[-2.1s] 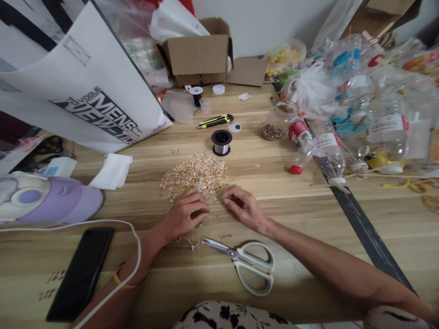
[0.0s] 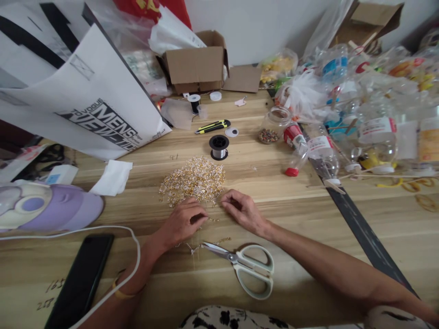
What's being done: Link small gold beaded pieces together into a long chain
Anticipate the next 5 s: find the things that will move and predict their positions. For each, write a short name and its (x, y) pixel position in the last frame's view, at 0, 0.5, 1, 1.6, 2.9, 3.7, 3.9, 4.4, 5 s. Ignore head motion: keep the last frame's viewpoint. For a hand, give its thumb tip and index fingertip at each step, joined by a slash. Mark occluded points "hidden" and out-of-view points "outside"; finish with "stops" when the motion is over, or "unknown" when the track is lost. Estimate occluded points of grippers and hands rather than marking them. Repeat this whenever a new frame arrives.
gold beaded strand on thin wire: (213, 220) (213, 221) (215, 222) (216, 225) (214, 225) (213, 226) (213, 226) (201, 228) (202, 227)
left hand: (208, 216)/(207, 221) (208, 217)/(209, 221) (211, 220)/(211, 224) (213, 225)/(214, 228) (215, 212)/(214, 218) (215, 212)/(214, 219) (214, 212)/(213, 220) (197, 197)/(199, 190) (204, 196)/(200, 180)
right hand: (223, 204)/(223, 206) (223, 204)/(224, 206) (223, 204)/(224, 206) (223, 204)/(224, 207) (220, 214)/(218, 218) stops

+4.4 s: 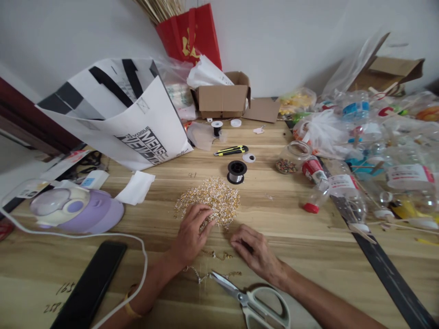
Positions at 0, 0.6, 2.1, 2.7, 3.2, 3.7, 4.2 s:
left hand: (213, 220)/(216, 214) (219, 220)/(216, 202) (211, 212)/(212, 216) (213, 217)/(214, 222) (213, 217)/(212, 218) (219, 215)/(220, 218) (211, 212)/(215, 210)

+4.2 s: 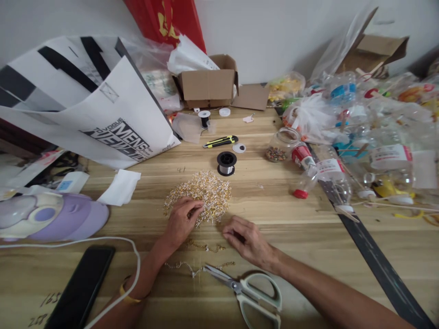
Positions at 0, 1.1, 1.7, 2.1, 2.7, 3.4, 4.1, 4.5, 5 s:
left hand: (201, 207)/(205, 205) (200, 208)/(204, 208) (196, 209)/(199, 211) (208, 217)/(211, 212) (197, 213)/(198, 214) (188, 223)/(188, 228) (191, 222)/(189, 228) (200, 220)/(199, 223) (208, 218)/(211, 217)

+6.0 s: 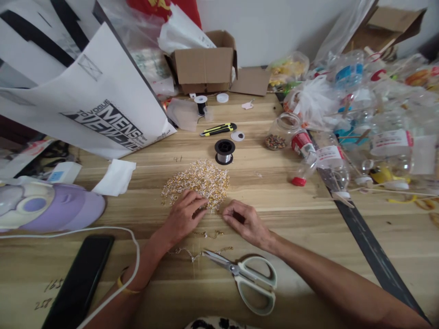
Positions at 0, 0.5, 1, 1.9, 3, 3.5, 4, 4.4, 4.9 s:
left hand: (206, 208)/(211, 204) (208, 210)/(212, 212) (198, 196)/(203, 195) (192, 195)/(204, 197) (194, 190)/(204, 187) (197, 192)/(204, 188) (199, 190)/(201, 194) (203, 190)/(202, 193) (204, 193)/(203, 199)

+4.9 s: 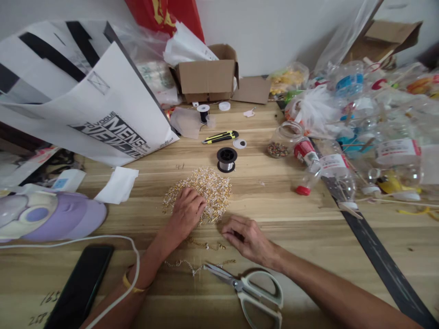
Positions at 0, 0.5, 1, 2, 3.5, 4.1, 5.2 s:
small gold bead piece: hidden (206, 205) (213, 212) (218, 216) (219, 222) (219, 222) (224, 227)
left hand: (206, 202)/(205, 208) (204, 203)/(204, 206) (211, 213)/(214, 213) (214, 221)/(218, 216) (217, 223)/(217, 224) (218, 221)/(218, 225) (223, 229)/(224, 230)

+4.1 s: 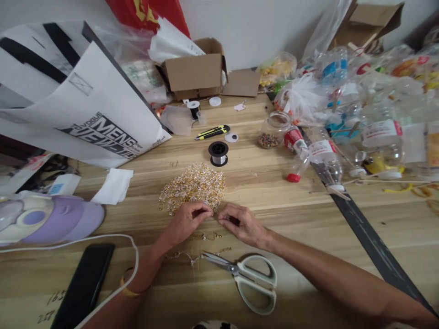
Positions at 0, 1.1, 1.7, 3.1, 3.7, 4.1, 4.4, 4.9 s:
left hand: (212, 213)/(212, 217) (216, 219)/(217, 220) (217, 221)/(215, 218) (211, 216)/(214, 219) (215, 215)/(212, 218) (217, 217)/(215, 217) (220, 220)/(220, 221) (219, 216)/(219, 218)

